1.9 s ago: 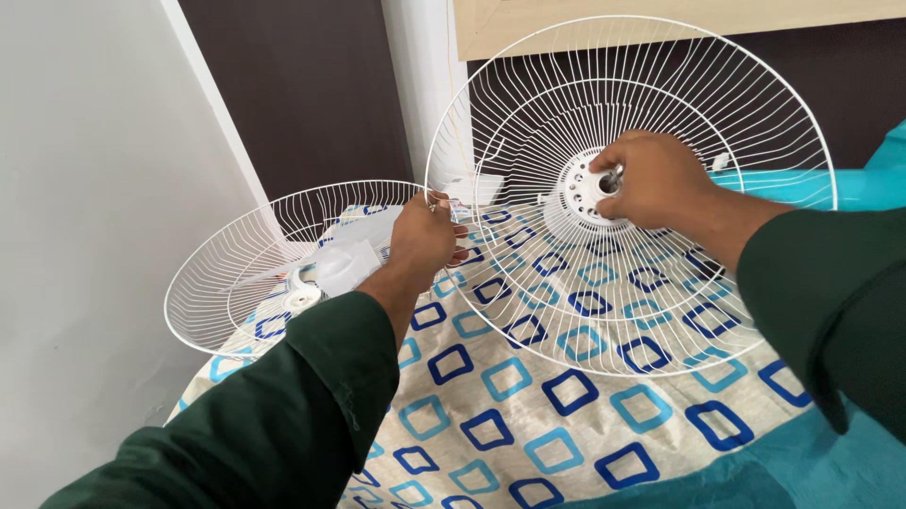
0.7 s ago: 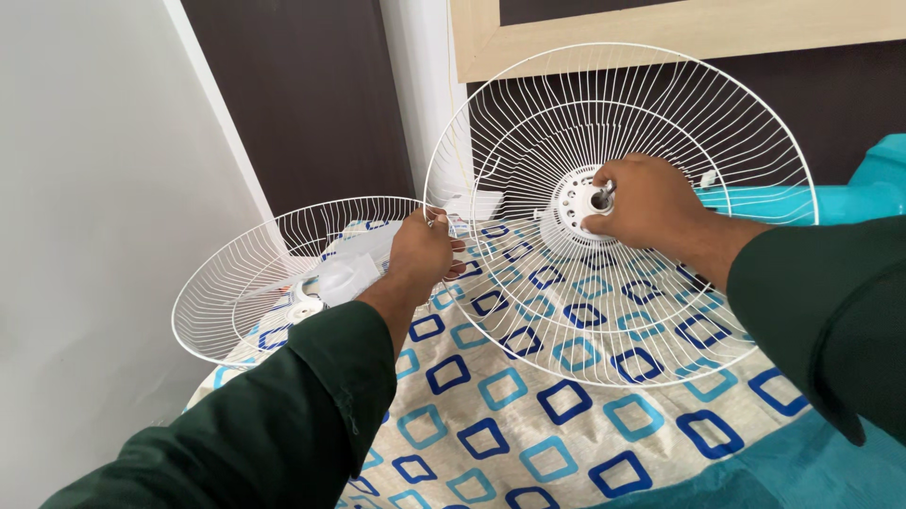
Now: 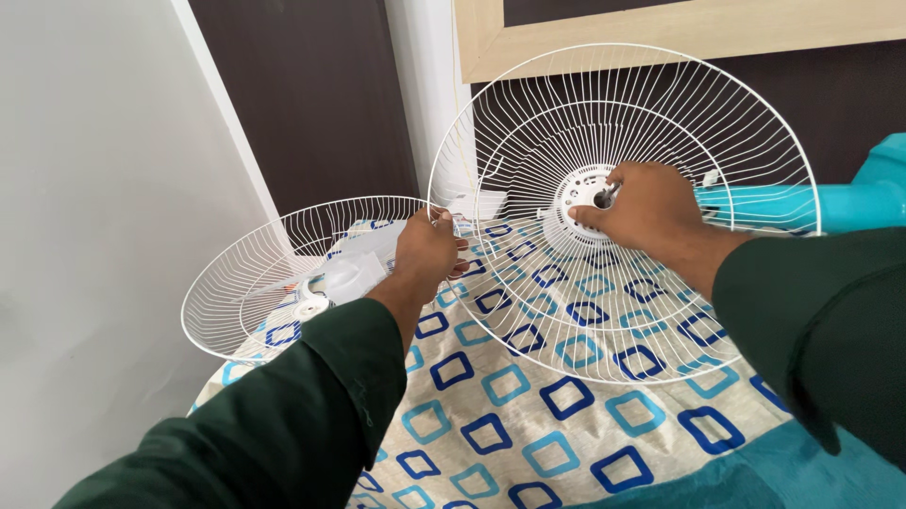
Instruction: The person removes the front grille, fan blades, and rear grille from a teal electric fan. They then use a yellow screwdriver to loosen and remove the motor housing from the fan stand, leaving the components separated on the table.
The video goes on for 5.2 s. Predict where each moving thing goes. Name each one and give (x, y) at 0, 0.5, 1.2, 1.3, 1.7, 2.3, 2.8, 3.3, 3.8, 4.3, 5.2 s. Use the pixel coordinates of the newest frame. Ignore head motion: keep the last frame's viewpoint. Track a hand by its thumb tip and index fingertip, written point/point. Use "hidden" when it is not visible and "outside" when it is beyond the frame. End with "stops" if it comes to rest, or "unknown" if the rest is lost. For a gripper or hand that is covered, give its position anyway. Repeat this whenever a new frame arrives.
left hand: (446, 214)/(450, 220) (444, 214)/(454, 233) (451, 243)/(464, 252) (451, 237)/(464, 249) (485, 274)/(495, 269) (497, 289)/(494, 269) stops
right hand: (576, 221)/(616, 187) (602, 229)/(599, 191) (589, 223)/(616, 192) (597, 228)/(605, 189) (583, 227)/(626, 192) (584, 212)/(633, 195) (578, 205)/(622, 207) (607, 217)/(601, 172) (586, 224)/(614, 189) (583, 214)/(631, 204) (596, 234)/(595, 192)

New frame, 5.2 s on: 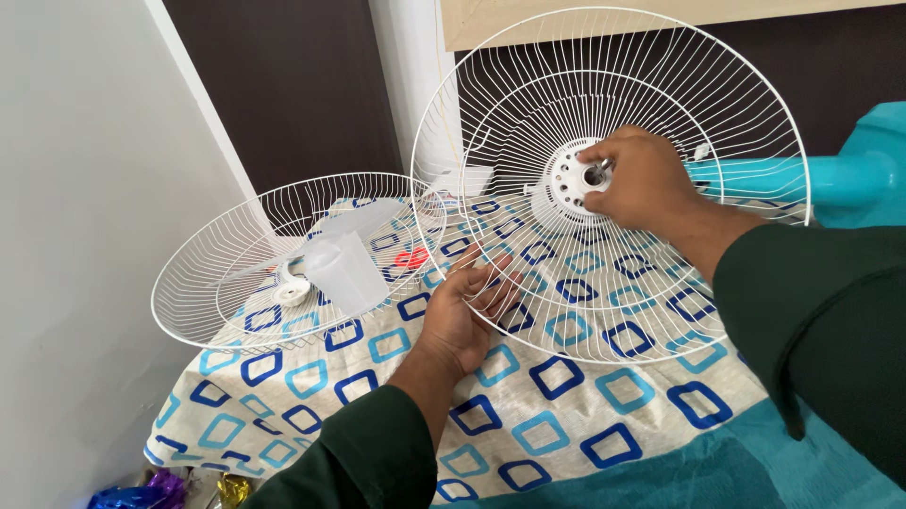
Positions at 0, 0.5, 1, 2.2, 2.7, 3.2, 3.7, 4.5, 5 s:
right hand: (585, 208)/(585, 165) (570, 199)/(615, 168) (574, 200)/(608, 158) (590, 198)/(582, 169) (575, 210)/(595, 164) (575, 202)/(611, 167) (573, 205)/(607, 155) (578, 203)/(614, 168) (572, 202)/(611, 165)

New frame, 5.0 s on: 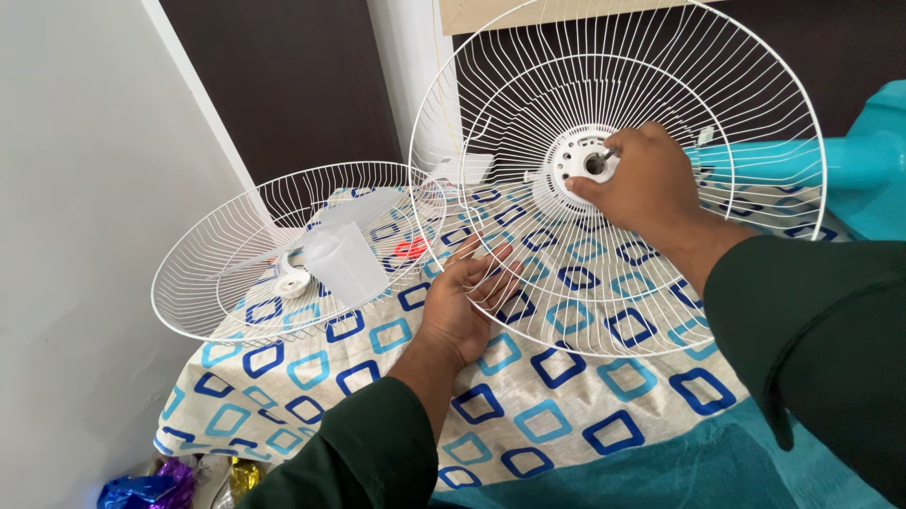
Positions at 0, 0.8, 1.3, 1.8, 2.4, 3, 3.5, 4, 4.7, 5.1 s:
white wire rear grille with perforated hub: (604, 170) (606, 170) (605, 170) (604, 171) (604, 172) (609, 175) (607, 176) (618, 183) (634, 238) (638, 268)
white plastic ring lock nut: (595, 164) (596, 164) (595, 163) (594, 163) (594, 164) (605, 166) (613, 168) (612, 186) (611, 237) (611, 262)
right hand: (574, 191)/(613, 152) (574, 192)/(611, 149) (576, 195)/(610, 144) (578, 194)/(607, 135) (575, 194)/(611, 146) (587, 184)/(612, 150) (595, 174)/(605, 153) (585, 197)/(594, 177) (586, 236)/(607, 227) (594, 248)/(617, 243)

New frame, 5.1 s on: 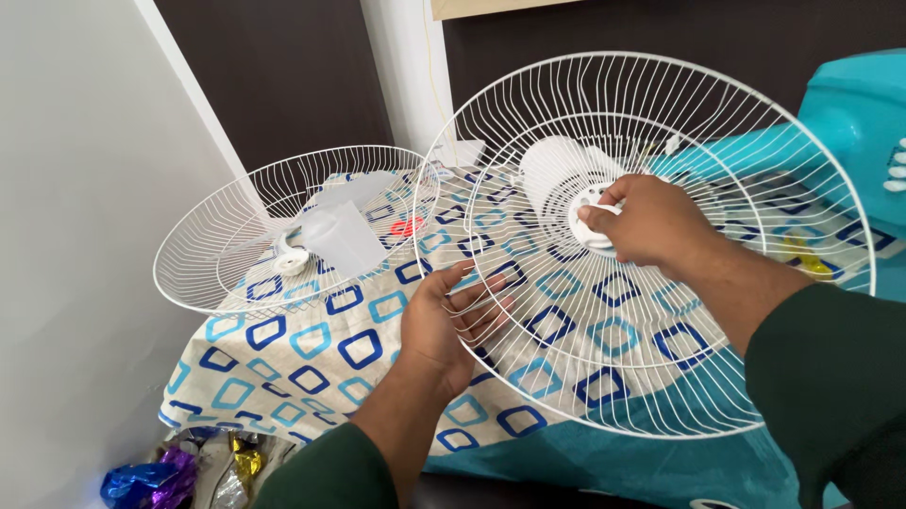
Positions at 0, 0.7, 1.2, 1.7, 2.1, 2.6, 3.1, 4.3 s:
white wire rear grille with perforated hub: (623, 229) (611, 198) (522, 160) (462, 122) (540, 96) (561, 113) (483, 157) (518, 153)
white plastic ring lock nut: (596, 221) (654, 157) (293, 251) stops
translucent three-blade fan propeller: (324, 225) (324, 225) (324, 225) (324, 225) (324, 225) (327, 193) (378, 94) (269, 209)
small round white blade cap: (290, 262) (290, 262) (290, 262) hidden hidden hidden hidden (282, 198)
left hand: (449, 273)/(472, 262) (425, 248)/(448, 246) (359, 214)/(389, 216) (308, 173)/(337, 189) (354, 196)/(311, 211) (360, 222)/(303, 204) (400, 164)/(369, 126) (293, 201)/(287, 192)
right hand: (581, 214)/(603, 210) (649, 130)/(661, 128) (601, 167)/(634, 140) (593, 143)/(555, 161) (632, 143)/(620, 149) (644, 153)/(627, 154) (581, 183)/(562, 185) (614, 184)/(591, 178)

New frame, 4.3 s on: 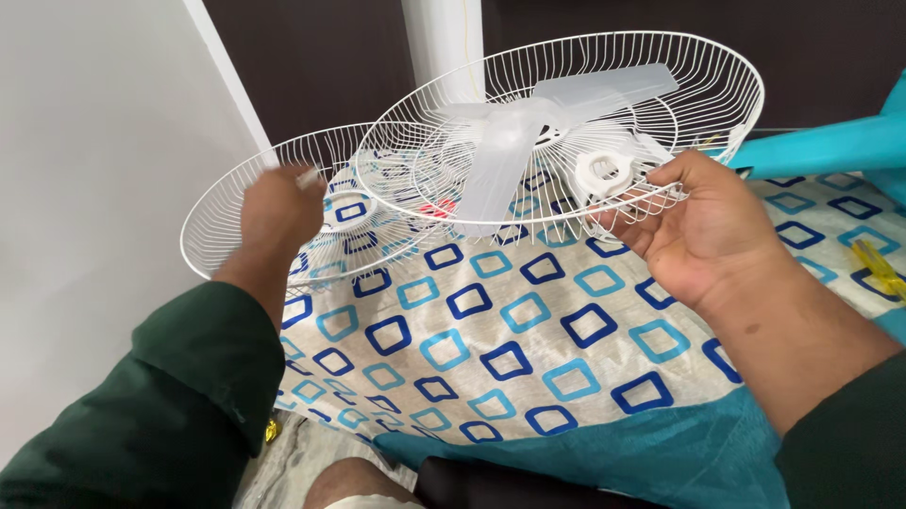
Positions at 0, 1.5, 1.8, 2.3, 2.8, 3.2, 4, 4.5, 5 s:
white wire rear grille with perforated hub: (552, 134) (357, 192) (349, 195) (341, 197) (343, 201) stops
small round white blade cap: (309, 178) (244, 242) stops
white wire front grille: (333, 209) (355, 207) (347, 209) (346, 210) (349, 213) (351, 216) (342, 215) stops
left hand: (320, 181)/(313, 172) (230, 277)/(241, 294) (234, 264)/(242, 294) (240, 277)/(241, 297) (242, 275)/(210, 269) (234, 278)/(213, 290) (287, 202)/(257, 175) (586, 248)/(585, 249) (628, 213)/(638, 223)
right hand: (656, 168)/(629, 162) (444, 179)/(498, 160) (434, 202)/(487, 184) (433, 198)/(478, 194) (435, 203)/(473, 162) (445, 219)/(477, 178) (524, 285)/(528, 266) (821, 286)/(879, 253) (851, 295)/(884, 261)

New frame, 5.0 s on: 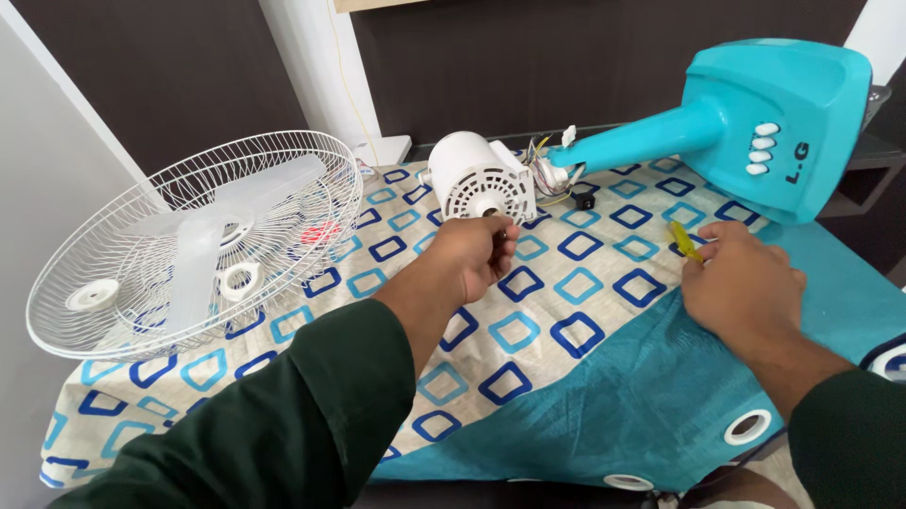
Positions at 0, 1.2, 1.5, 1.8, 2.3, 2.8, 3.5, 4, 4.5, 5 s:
yellow screwdriver: (684, 242) (575, 281) (538, 270) (583, 269) (581, 270) (580, 267) (562, 283) (517, 261) (515, 265) (513, 269)
left hand: (504, 219)/(513, 228) (541, 305)/(523, 264) (545, 313)/(550, 338) (490, 261)/(506, 268) (464, 207)/(470, 196) (473, 246)/(465, 213) (454, 248)/(446, 238) (492, 247)/(449, 169) stops
right hand: (690, 269)/(710, 236) (600, 272)/(597, 229) (545, 264)/(524, 267) (580, 245)/(569, 251) (582, 250)/(566, 251) (580, 248)/(561, 248) (553, 260)/(550, 273) (519, 237)/(492, 246) (518, 239)/(494, 249) (513, 241)/(490, 253)

